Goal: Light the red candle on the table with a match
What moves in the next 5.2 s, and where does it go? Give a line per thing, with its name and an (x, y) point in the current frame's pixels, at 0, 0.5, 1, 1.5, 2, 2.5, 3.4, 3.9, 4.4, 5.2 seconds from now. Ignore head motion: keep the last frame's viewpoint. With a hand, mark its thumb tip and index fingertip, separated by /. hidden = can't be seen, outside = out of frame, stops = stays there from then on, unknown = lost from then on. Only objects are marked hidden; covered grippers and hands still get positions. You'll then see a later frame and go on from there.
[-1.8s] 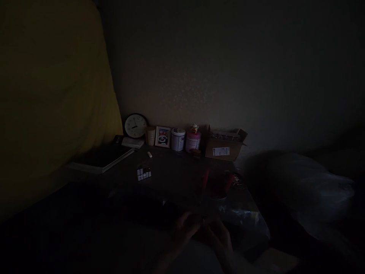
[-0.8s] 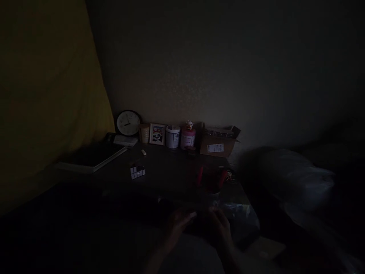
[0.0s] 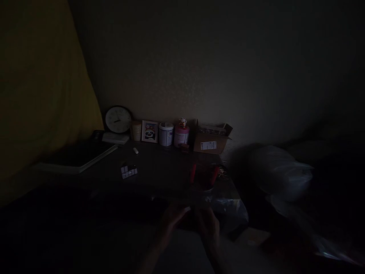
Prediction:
wooden matchstick: hidden hidden hidden hidden hidden hidden (199, 200) (204, 198) (202, 199) (201, 189)
small matchbox: (184, 209) (184, 207) (183, 208) (182, 204) (184, 208) (182, 205) (182, 206) (177, 202) (176, 200) (175, 199)
left hand: (185, 208)/(186, 201) (185, 206)/(187, 199) (185, 204)/(185, 200) (183, 204)/(184, 198) (186, 204)/(186, 201) (183, 205)/(183, 198) (182, 204)/(183, 198) (176, 199)/(178, 196) stops
right hand: (197, 211)/(196, 210) (199, 211)/(196, 210) (202, 209)/(199, 203) (204, 206)/(203, 203) (201, 211)/(198, 205) (203, 206)/(202, 204) (205, 202)/(203, 202) (208, 201)/(206, 201) (207, 200)/(204, 200) (208, 192)/(205, 193)

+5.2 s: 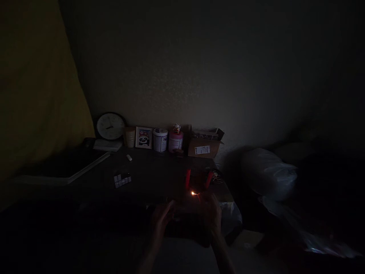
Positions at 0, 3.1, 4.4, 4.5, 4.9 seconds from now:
wooden matchstick: (196, 194) (192, 169) (226, 190) (226, 190) hidden
right hand: (202, 196)/(199, 197) (195, 172)/(195, 172) (229, 190)/(228, 190) (228, 190)/(228, 190) (223, 180)/(221, 180)

